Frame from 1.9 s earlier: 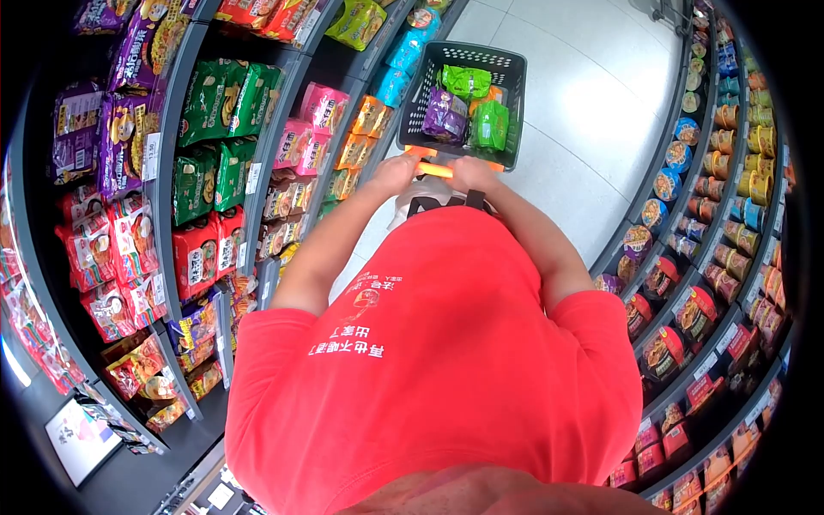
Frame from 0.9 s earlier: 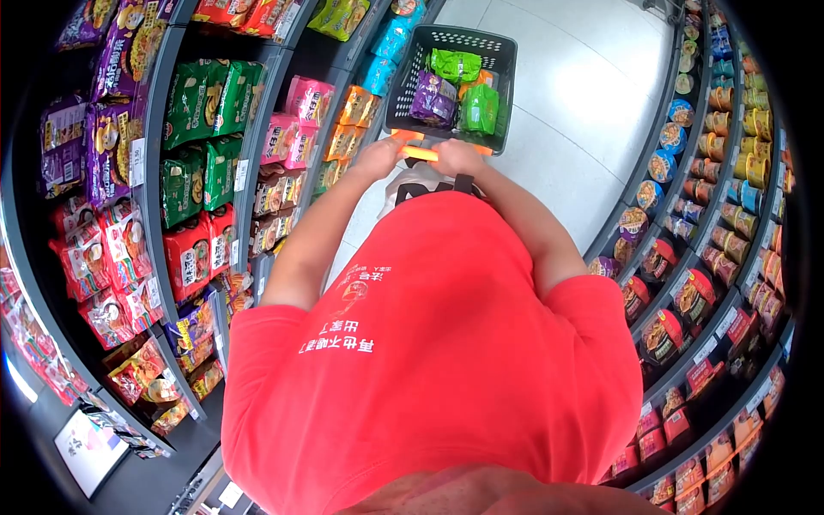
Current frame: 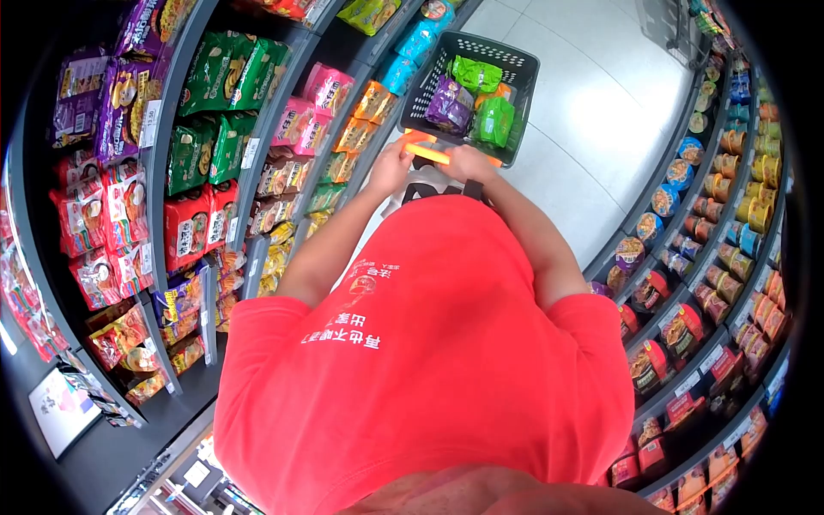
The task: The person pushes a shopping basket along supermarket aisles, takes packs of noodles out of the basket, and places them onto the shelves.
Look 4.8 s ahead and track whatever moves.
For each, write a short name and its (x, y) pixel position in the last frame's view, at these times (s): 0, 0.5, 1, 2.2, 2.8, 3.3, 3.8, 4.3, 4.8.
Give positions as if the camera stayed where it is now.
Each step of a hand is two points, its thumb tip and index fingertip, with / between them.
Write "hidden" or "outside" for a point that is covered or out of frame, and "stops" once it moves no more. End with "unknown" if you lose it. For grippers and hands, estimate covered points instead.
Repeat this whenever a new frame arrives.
black shopping basket with orange handle: (470, 98) (464, 101) (461, 102) (453, 114) (433, 138) (418, 150) (456, 130) stops
purple noodle multipack: (451, 104) (451, 104) (451, 104) (451, 104) (451, 104) (451, 104) (451, 104) (446, 145) (450, 145)
left hand: (413, 158)/(407, 140) (410, 164)/(402, 153) (408, 172)/(401, 149) (384, 200)/(377, 210) (334, 263)/(337, 264) (334, 255)/(334, 252) (346, 226)/(350, 230) (381, 221)/(387, 225) (381, 217)/(387, 221)
right hand: (443, 167)/(447, 161) (440, 166)/(447, 160) (439, 168)/(450, 161) (444, 182)/(454, 177) (412, 195)/(424, 185) (397, 211)/(418, 213) (427, 176)/(438, 178) (422, 154)/(434, 151) (435, 152)/(439, 157)

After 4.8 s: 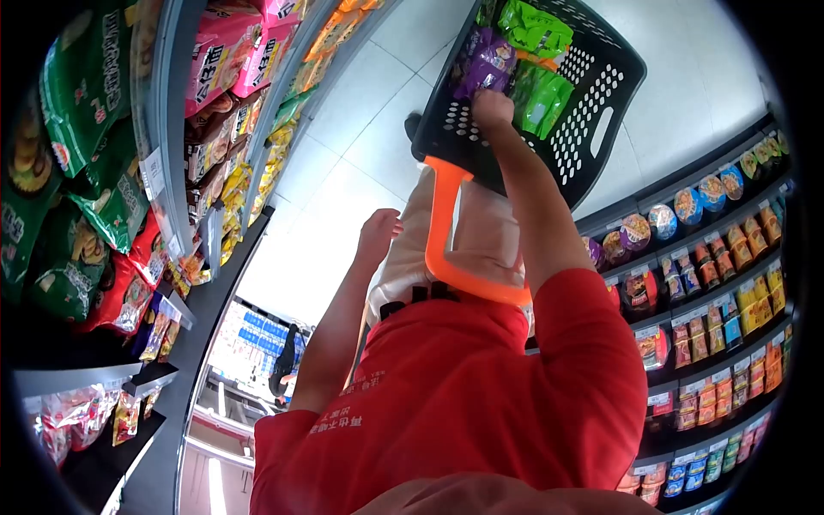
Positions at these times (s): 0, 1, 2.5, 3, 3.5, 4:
purple noodle multipack: (485, 64) (465, 272) (205, 369) (205, 380) (205, 378) (199, 385)
left hand: (392, 215)/(398, 215) (329, 180)/(355, 173) (147, 311)/(143, 312) (148, 322)/(145, 322) (149, 320)/(147, 329) (144, 327)/(140, 346)
right hand: (478, 97)/(479, 103) (506, 326)/(515, 300) (265, 471)/(253, 416) (261, 464)/(251, 422) (266, 463)/(256, 425) (265, 463)/(259, 428)

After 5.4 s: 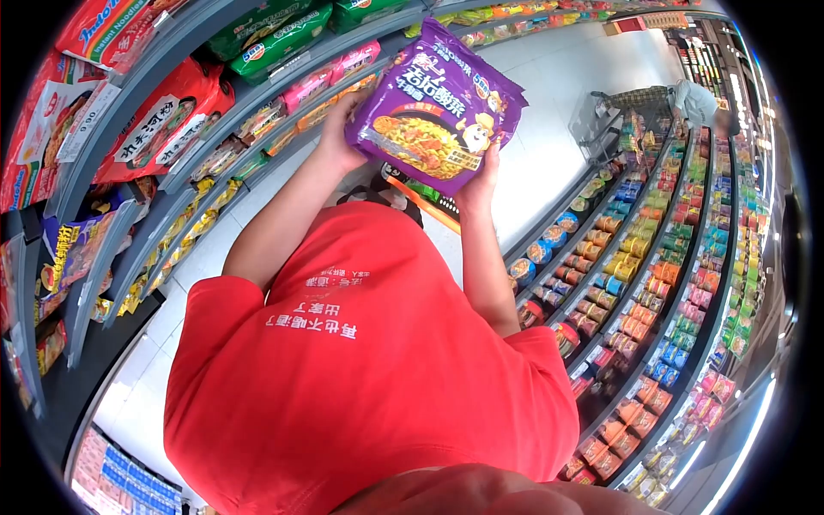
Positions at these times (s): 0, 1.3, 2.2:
purple noodle multipack: (435, 108) (485, 152) (459, 120)
left hand: (362, 92)/(388, 89) (447, 188)/(432, 123) (439, 161)/(408, 97)

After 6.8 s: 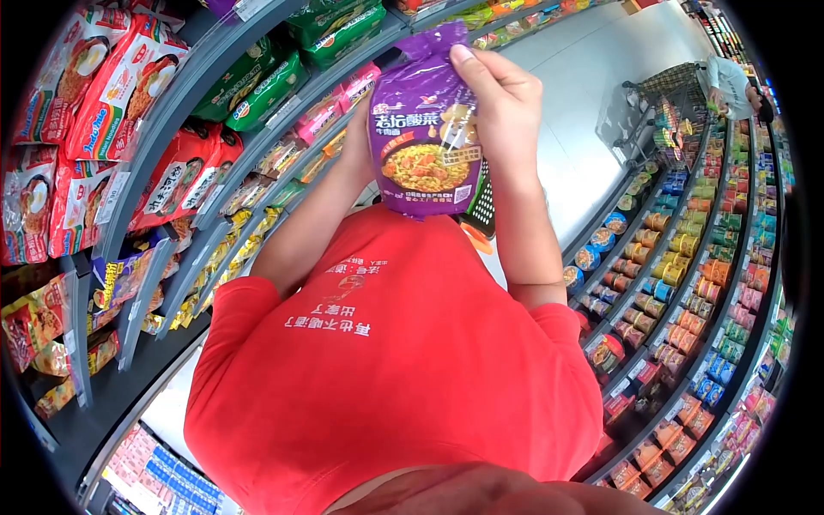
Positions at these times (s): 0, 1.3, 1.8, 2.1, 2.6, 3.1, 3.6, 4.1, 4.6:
black shopping basket with orange handle: (479, 212) (479, 212) (479, 212) (479, 212) (479, 212) (479, 212) (473, 167) (483, 170) (512, 155)
purple noodle multipack: (425, 126) outside hidden hidden hidden hidden hidden hidden hidden
left hand: (380, 84)/(420, 79) (354, 58)/outside unknown
right hand: (456, 53)/(447, 63) (549, 17)/outside unknown

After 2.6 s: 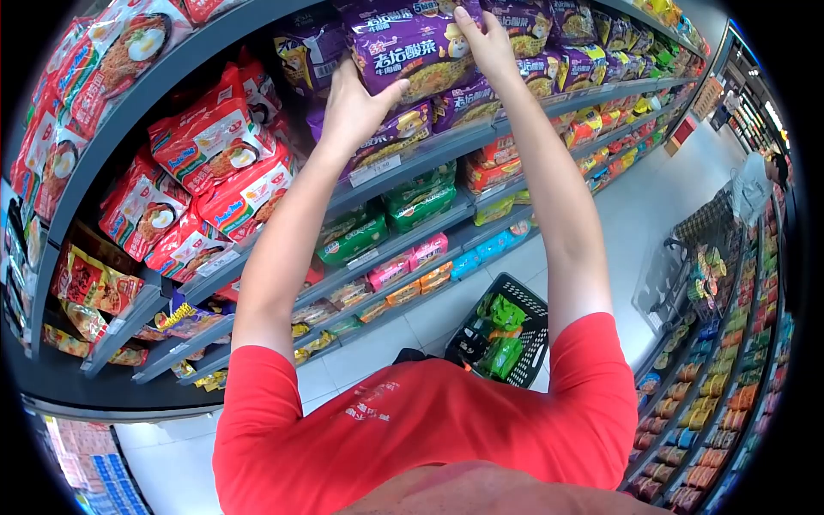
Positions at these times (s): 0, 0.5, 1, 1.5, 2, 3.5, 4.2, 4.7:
black shopping basket with orange handle: (500, 332) (500, 332) (508, 335) (517, 339) (544, 327) (562, 284) (582, 265) (597, 262)
left hand: (402, 84)/(360, 58) (389, 260)/(392, 242) (367, 362)/(357, 361) (453, 341)/(454, 332) (459, 362)/(468, 347) (516, 311)/(510, 312) (540, 294)/(541, 289) (554, 284)/(557, 280)
right hand: (451, 19)/(464, 20) (492, 203)/(506, 189) (477, 398)/(488, 396) (491, 394)/(490, 394) (505, 378)/(504, 371) (522, 341)/(525, 342) (554, 320)/(555, 320) (563, 313)/(563, 312)

